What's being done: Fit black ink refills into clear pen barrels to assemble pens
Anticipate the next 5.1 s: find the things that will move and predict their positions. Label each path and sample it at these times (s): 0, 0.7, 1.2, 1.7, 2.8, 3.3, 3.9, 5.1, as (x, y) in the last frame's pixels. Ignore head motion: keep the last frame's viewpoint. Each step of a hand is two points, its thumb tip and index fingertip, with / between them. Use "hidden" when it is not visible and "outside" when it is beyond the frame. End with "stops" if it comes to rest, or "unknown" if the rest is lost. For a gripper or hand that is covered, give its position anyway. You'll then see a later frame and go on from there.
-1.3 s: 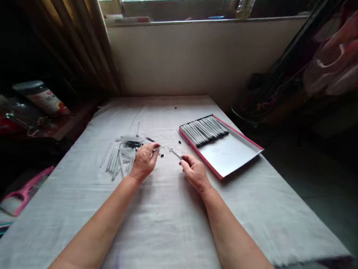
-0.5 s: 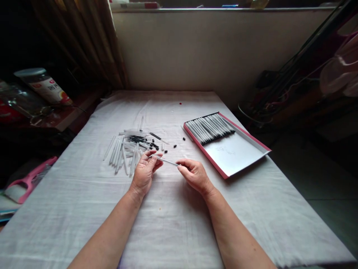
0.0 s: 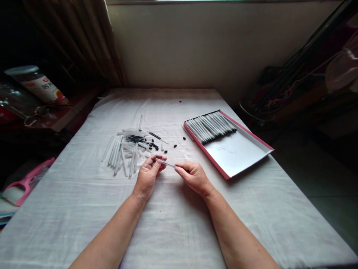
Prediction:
clear pen with black refill: (168, 164) (211, 130) (228, 118) (223, 115) hidden hidden hidden hidden
clear pen barrel: hidden hidden hidden hidden hidden hidden (146, 157) (182, 155)
left hand: (163, 160)/(161, 157) (159, 156)/(159, 152) (162, 158)/(162, 155) (162, 158)/(163, 155) (155, 157)/(161, 158) (157, 159)/(161, 160) (124, 171)/(127, 166) (126, 164)/(131, 162)
right hand: (176, 168)/(171, 167) (217, 133)/(214, 131) (233, 119)/(233, 120) (225, 121)/(225, 120) (168, 143)/(169, 141) (170, 142)/(171, 142) (148, 160)/(147, 156) (169, 159)/(172, 157)

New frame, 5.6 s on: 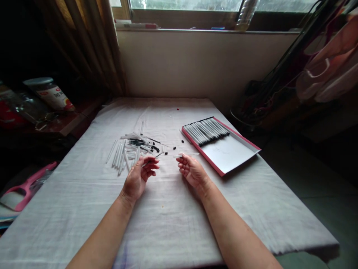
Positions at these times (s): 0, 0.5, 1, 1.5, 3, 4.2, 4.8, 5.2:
clear pen barrel: (185, 155) (181, 157) (183, 157) (173, 160) (148, 164) (154, 169) stops
black ink refill: (154, 158) (161, 164) (164, 162) (168, 162) (148, 164) hidden hidden hidden
small black end plug: (166, 153) (166, 153) (166, 153) (166, 153) (166, 153) (167, 168) (166, 169) (165, 171)
left hand: (145, 156)/(154, 159) (149, 161)/(159, 165) (154, 158)/(161, 154) (155, 165)/(152, 155) (150, 168)/(156, 161) (158, 173)/(161, 166) (159, 174)/(161, 168) (159, 175)/(161, 169)
right hand: (180, 153)/(181, 156) (178, 154)/(177, 157) (174, 158)/(174, 159) (174, 155)/(176, 160) (171, 155)/(168, 152) (166, 167)/(167, 166) (166, 171)/(165, 169) (166, 171)/(164, 173)

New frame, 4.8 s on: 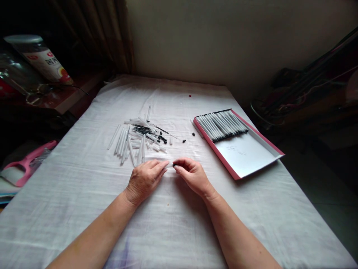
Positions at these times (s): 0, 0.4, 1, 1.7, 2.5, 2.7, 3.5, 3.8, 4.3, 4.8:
clear pen barrel: (159, 165) (160, 166) (166, 164) (171, 161) (171, 162) (171, 161) (172, 161) (172, 163) (184, 153) (185, 154)
black ink refill: hidden hidden (165, 164) (170, 161) (170, 162) (170, 162) (171, 162) (171, 163) (183, 152) (184, 154)
small black end plug: (174, 165) (173, 166) (179, 164) (186, 160) (186, 160) (186, 161) (188, 159) hidden hidden hidden
left hand: (166, 170)/(168, 162) (166, 171)/(169, 164) (163, 168)/(165, 161) (157, 167)/(160, 163) (157, 166)/(160, 163) (158, 166)/(160, 164) (158, 165)/(159, 163) (163, 166)/(164, 163) (165, 150)/(165, 149) (169, 157)/(168, 154)
right hand: (174, 167)/(173, 165) (174, 168)/(171, 168) (179, 165)/(177, 163) (187, 161)/(185, 161) (188, 160)/(186, 161) (187, 161)/(186, 162) (188, 158)/(187, 159) (183, 165)/(181, 154) (193, 156)/(189, 157) (195, 156)/(191, 157)

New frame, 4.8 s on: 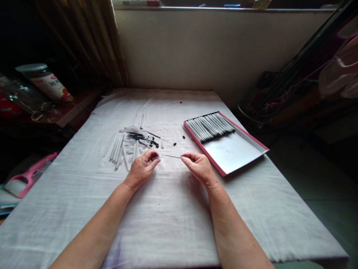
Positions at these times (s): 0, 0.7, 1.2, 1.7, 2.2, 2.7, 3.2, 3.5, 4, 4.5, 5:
clear pen barrel: (174, 156) (171, 161) (171, 166) (169, 163) (206, 124) (204, 124) hidden hidden hidden hidden hidden
black ink refill: (173, 156) (171, 161) (170, 166) (168, 163) (206, 124) (204, 124) hidden hidden hidden hidden hidden
clear pen barrel: hidden hidden hidden hidden hidden hidden hidden hidden hidden (120, 146) (141, 153)
small clear pen cap: (158, 156) (159, 160) (162, 166) (161, 163) (197, 118) hidden hidden hidden hidden hidden hidden
left hand: (159, 159)/(158, 157) (158, 163)/(159, 160) (163, 169)/(163, 167) (161, 164)/(161, 162) (159, 161)/(161, 154) (160, 160)/(162, 157) (151, 156)/(155, 159) (117, 145)/(124, 150) (123, 146)/(128, 145) (122, 146)/(125, 146) (144, 154)/(147, 148)
right hand: (182, 157)/(180, 158) (180, 161)/(178, 163) (178, 166)/(175, 166) (176, 164)/(172, 165) (211, 129)/(210, 129) (208, 127)/(207, 127) (172, 136)/(169, 135) (151, 138)/(151, 138) (150, 138)/(149, 139) (153, 144)/(153, 145) (164, 140)/(163, 139)

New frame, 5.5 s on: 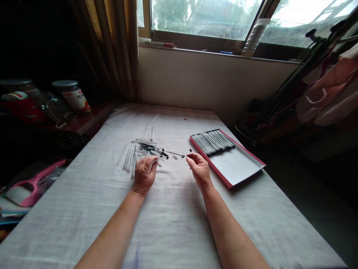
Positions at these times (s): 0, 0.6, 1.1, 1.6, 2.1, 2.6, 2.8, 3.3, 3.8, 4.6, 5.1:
clear pen barrel: (153, 163) (154, 160) (156, 161) (159, 161) (168, 163) (168, 160) (171, 162) (176, 168) (178, 167) (177, 169) (178, 171)
black ink refill: (175, 154) (181, 159) (178, 161) (177, 160) (167, 163) (166, 161) (169, 163) (174, 169) (176, 168) (176, 170) (177, 171)
small black end plug: (191, 150) (191, 150) (191, 150) (191, 150) (191, 150) (189, 148) (189, 154) (191, 162) (187, 164) (186, 168) (187, 170)
left hand: (157, 162)/(158, 158) (156, 162)/(158, 159) (158, 163)/(160, 160) (160, 164)/(162, 160) (166, 168)/(170, 161) (164, 166)/(167, 159) (167, 169)/(170, 163) (170, 173)/(174, 167) (171, 173)/(175, 168) stops
right hand: (187, 157)/(186, 156) (198, 157)/(195, 159) (196, 158)/(192, 159) (194, 158)/(191, 159) (180, 166)/(179, 158) (191, 152)/(188, 150) (189, 155)/(188, 153) (192, 161)/(192, 160) (188, 164)/(188, 162) (187, 168)/(184, 166) (187, 165)/(183, 167)

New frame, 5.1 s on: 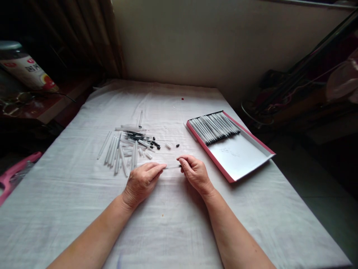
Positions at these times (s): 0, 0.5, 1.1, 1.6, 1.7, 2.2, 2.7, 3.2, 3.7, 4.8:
clear pen barrel: (168, 167) (168, 165) (170, 163) (171, 163) (171, 163) (171, 164) (170, 163) (171, 162) (183, 156) (178, 157)
black ink refill: (167, 167) (167, 165) (169, 164) (170, 164) (169, 163) (170, 164) (169, 163) (170, 162) (182, 155) (177, 156)
small black end plug: (180, 166) (179, 164) (185, 161) (185, 160) (185, 160) (184, 161) (184, 161) (186, 161) hidden hidden
small clear pen cap: (168, 146) (168, 146) (168, 146) (168, 146) (168, 146) (168, 146) (168, 146) (168, 146) (168, 146) (159, 154)
left hand: (161, 171)/(167, 165) (160, 171)/(166, 164) (159, 169)/(162, 164) (159, 169)/(162, 165) (159, 169)/(162, 165) (159, 170)/(162, 165) (159, 169)/(161, 165) (158, 167)/(160, 164) (165, 146)/(166, 145) (162, 153)/(158, 149)
right hand: (180, 159)/(176, 162) (178, 164)/(177, 168) (184, 159)/(183, 164) (186, 159)/(185, 161) (186, 158)/(186, 164) (185, 161)/(184, 160) (184, 161)/(183, 161) (186, 160)/(186, 161) (192, 157)/(189, 158) (190, 158)/(188, 159)

